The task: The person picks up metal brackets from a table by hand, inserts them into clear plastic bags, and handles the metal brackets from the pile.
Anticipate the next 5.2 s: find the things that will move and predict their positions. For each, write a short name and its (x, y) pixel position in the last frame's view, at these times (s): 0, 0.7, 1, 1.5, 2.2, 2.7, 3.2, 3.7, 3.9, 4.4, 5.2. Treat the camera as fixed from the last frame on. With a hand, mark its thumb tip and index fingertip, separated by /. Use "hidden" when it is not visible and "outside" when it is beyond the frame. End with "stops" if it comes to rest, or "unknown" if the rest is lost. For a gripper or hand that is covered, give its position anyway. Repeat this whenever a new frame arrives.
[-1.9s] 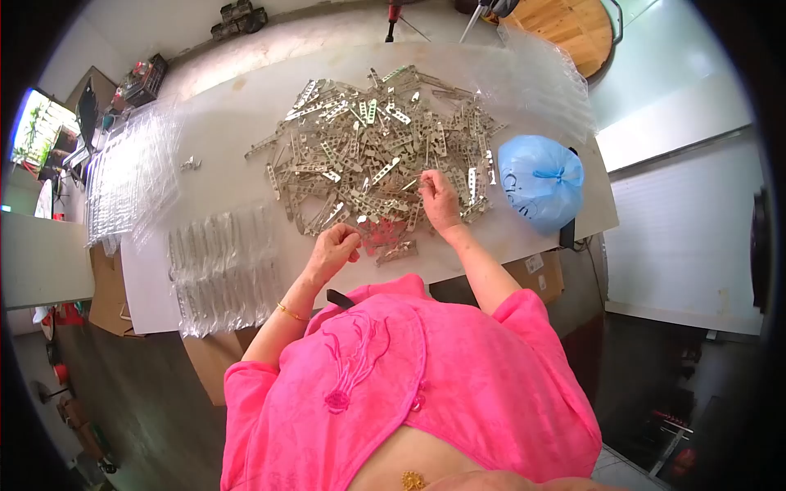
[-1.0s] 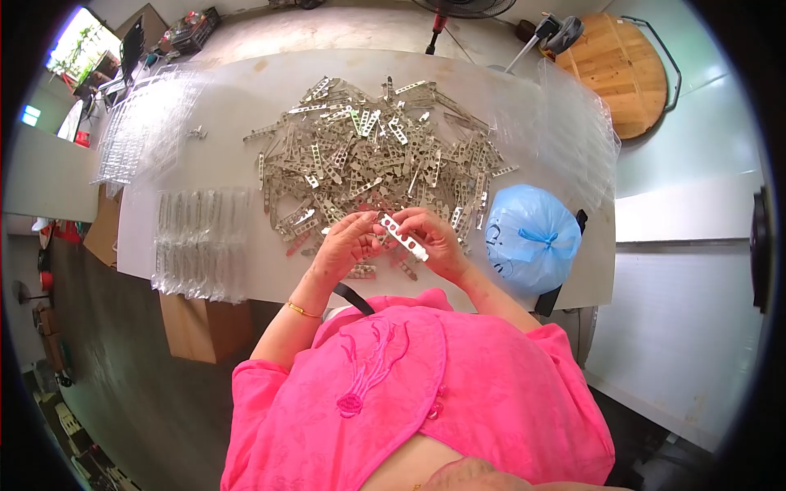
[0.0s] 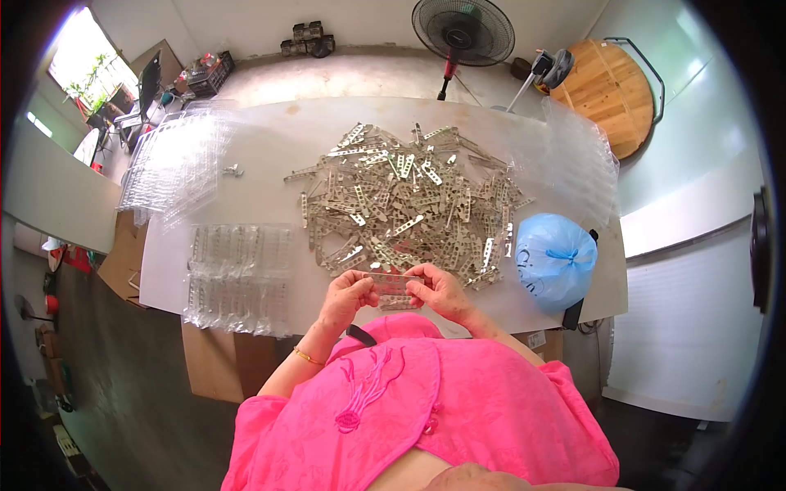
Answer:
perforated metal bracket: (388, 275) (376, 299) (406, 294) (461, 285) (415, 288) (325, 303) (328, 286) (396, 261) (422, 252) (449, 264) (362, 277)
perforated metal bracket: hidden hidden hidden hidden hidden hidden hidden (470, 235) (479, 244) (477, 265) (391, 273)
left hand: (369, 277)/(371, 279) (373, 310)/(374, 307) (406, 299)/(404, 298) (460, 279)/(467, 283) (414, 283)/(417, 286) (324, 299)/(328, 302) (327, 290)/(330, 293) (397, 269)/(398, 271) (423, 258)/(429, 256) (468, 261)/(458, 261) (361, 282)/(370, 284)
right hand: (411, 285)/(407, 278) (389, 297)/(389, 299) (415, 291)/(415, 292) (471, 279)/(464, 272) (439, 280)/(433, 271) (387, 277)/(387, 262) (406, 245)/(408, 246) (476, 223)/(474, 226) (485, 234)/(483, 234) (491, 246)/(486, 244) (393, 272)/(395, 279)

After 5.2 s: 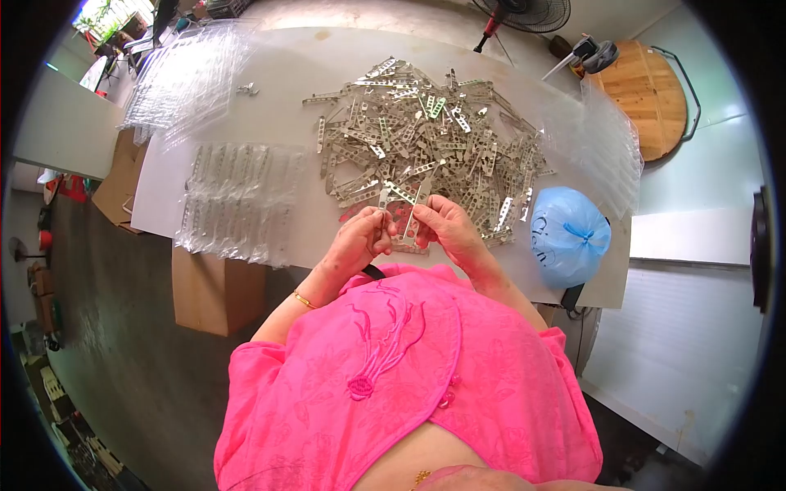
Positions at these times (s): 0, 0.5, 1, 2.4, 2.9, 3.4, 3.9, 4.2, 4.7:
perforated metal bracket: (382, 209) (378, 222) hidden hidden hidden (354, 181) (415, 202) (426, 213) (402, 219)
perforated metal bracket: (418, 209) (409, 216) (432, 222) (402, 219) (381, 213) (429, 214) (475, 216) (482, 223) (460, 211)
left hand: (380, 214)/(389, 218) (372, 213)/(376, 213) (410, 218)/(412, 217) (361, 214)/(361, 214) (307, 198)/(309, 197) (353, 174)/(357, 174) (401, 190)/(402, 191) (414, 201)/(415, 200) (389, 208)/(391, 208)
right hand: (420, 207)/(420, 216) (408, 218)/(411, 223) (443, 215)/(447, 219) (405, 205)/(411, 212) (383, 201)/(389, 208) (433, 207)/(437, 214) (476, 218)/(478, 223) (483, 218)/(485, 223) (461, 208)/(462, 212)

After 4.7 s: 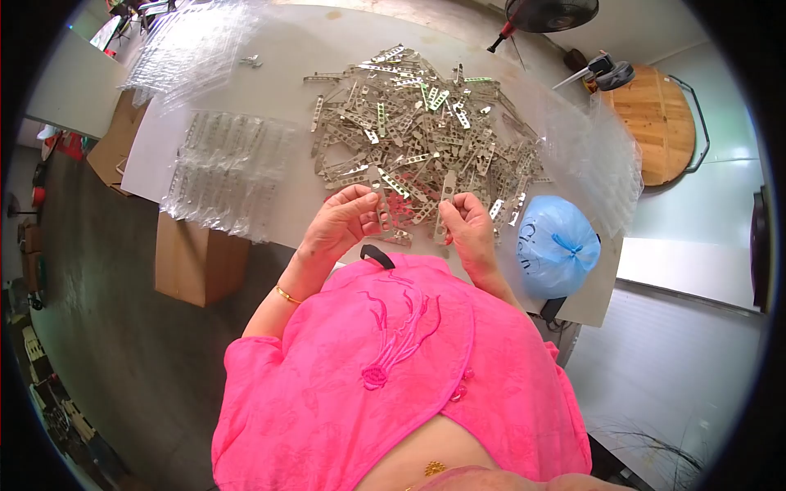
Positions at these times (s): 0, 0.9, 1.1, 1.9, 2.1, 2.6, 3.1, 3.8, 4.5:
perforated metal bracket: (382, 206) (336, 196) (344, 197) (417, 223) (422, 226) (396, 217) (352, 192) (361, 196) (421, 198)
perforated metal bracket: (445, 206) (383, 205) (388, 205) (477, 216) (471, 222) (428, 217) (389, 209) (396, 200) (486, 209)
left hand: (370, 194)/(372, 194) (333, 189)/(334, 193) (342, 192)/(344, 194) (411, 213)/(412, 214) (414, 214)/(416, 218) (389, 204)/(389, 212) (352, 198)/(346, 197) (358, 192)/(356, 185) (417, 193)/(418, 198)
right hand: (445, 203)/(447, 208) (384, 205)/(384, 210) (390, 206)/(390, 210) (483, 211)/(476, 215) (479, 212)/(469, 215) (433, 210)/(431, 215) (394, 203)/(394, 205) (411, 197)/(405, 198) (491, 202)/(481, 200)

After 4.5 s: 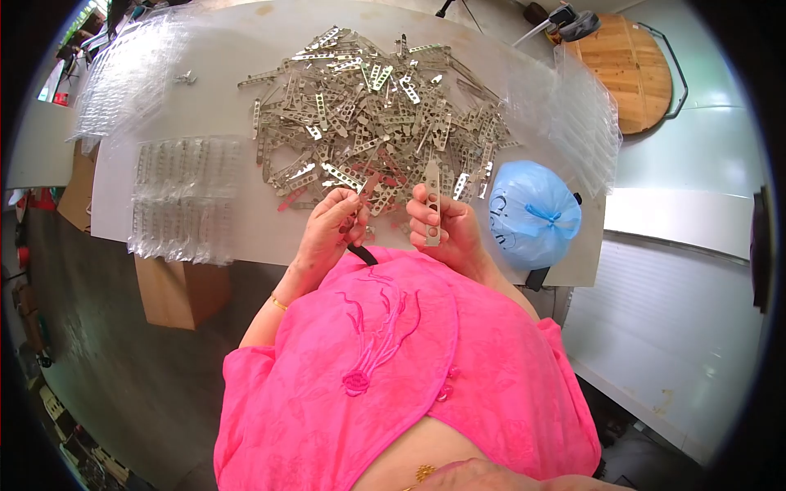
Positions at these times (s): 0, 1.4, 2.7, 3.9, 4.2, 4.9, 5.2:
perforated metal bracket: (360, 201) (272, 226) (366, 233) (281, 244) (280, 238) (350, 226) (369, 219)
perforated metal bracket: (432, 204) (296, 225) (378, 233) (295, 234) (290, 228) (361, 221) (392, 223)
left hand: (355, 197)/(357, 202) (270, 212)/(274, 205) (358, 220)/(362, 218) (280, 233)/(289, 233) (282, 223)/(290, 220) (355, 212)/(349, 200) (364, 207)/(360, 194)
right hand: (438, 193)/(425, 195) (307, 216)/(310, 215) (380, 228)/(384, 225) (298, 233)/(297, 229) (295, 225)/(300, 220) (369, 213)/(368, 213) (402, 207)/(401, 208)

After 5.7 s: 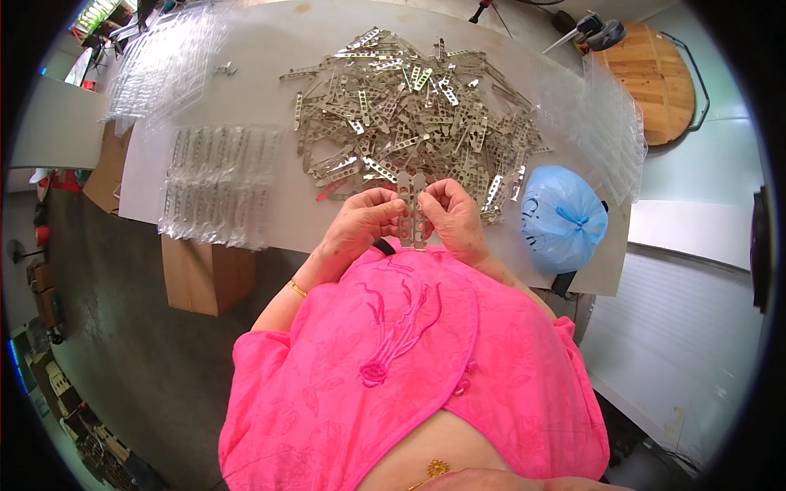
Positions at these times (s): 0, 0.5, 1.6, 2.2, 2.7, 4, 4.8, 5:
perforated metal bracket: (404, 210) (362, 209) (384, 214) (392, 212) (366, 217) (358, 212) (488, 208) (484, 214)
perforated metal bracket: (419, 210) (377, 210) (396, 215) (425, 208) (380, 206) (361, 219) (491, 216) (491, 217)
left hand: (399, 199)/(400, 199) (358, 200)/(362, 201) (381, 204)/(383, 206) (392, 199)/(388, 202) (365, 209)/(364, 201) (358, 216)/(356, 209) (486, 226)/(484, 232) (483, 226)/(481, 232)
right hand: (426, 196)/(427, 199) (381, 194)/(385, 197) (400, 199)/(403, 201) (430, 192)/(434, 194) (386, 192)/(389, 193) (368, 207)/(372, 182) (527, 215)/(525, 207) (593, 226)/(589, 223)

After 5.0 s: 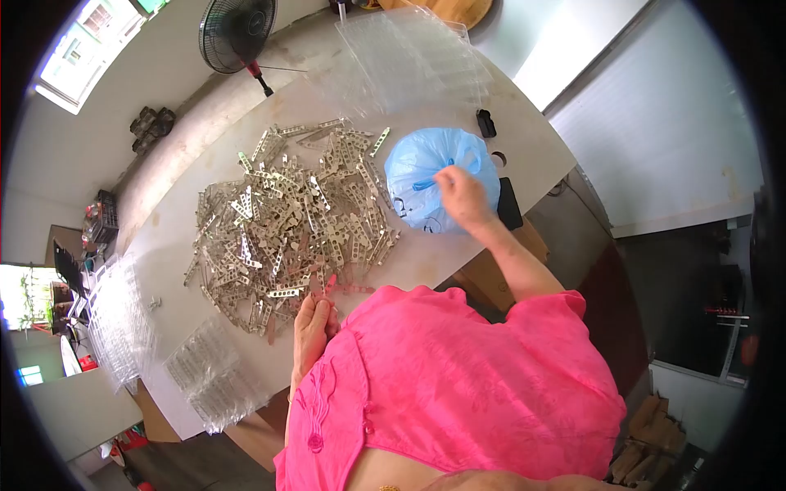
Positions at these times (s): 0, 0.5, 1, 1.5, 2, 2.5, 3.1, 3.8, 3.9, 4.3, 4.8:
perforated metal bracket: (322, 292) (319, 300) (316, 313) hidden hidden hidden (255, 335) (242, 347) (240, 349) (234, 358) (241, 361)
perforated metal bracket: (329, 287) (326, 294) (322, 305) hidden hidden hidden (257, 335) (244, 347) (242, 349) (236, 358) (243, 361)
small clear plastic bag: hidden hidden hidden (321, 257) (257, 337) (273, 318) (294, 296) (272, 311) (271, 315) (267, 314) (259, 322)
left hand: (328, 301)/(333, 305) (325, 310)/(332, 315) (318, 314)/(323, 319) (272, 333)/(281, 336) (246, 350)/(251, 353) (253, 347)/(262, 344) (271, 333)/(280, 332) (256, 349)/(256, 331) (255, 353)/(255, 334) (241, 365)/(251, 354) (239, 368)/(253, 359)
right hand: (443, 176)/(441, 176) (463, 167)/(468, 161) (471, 153)/(475, 151) (369, 234)/(374, 230) (272, 326)/(273, 324) (297, 287)/(301, 288) (325, 254)/(329, 258) (286, 309)/(284, 302) (282, 318)/(281, 315) (279, 312)/(278, 313) (271, 323)/(270, 322)

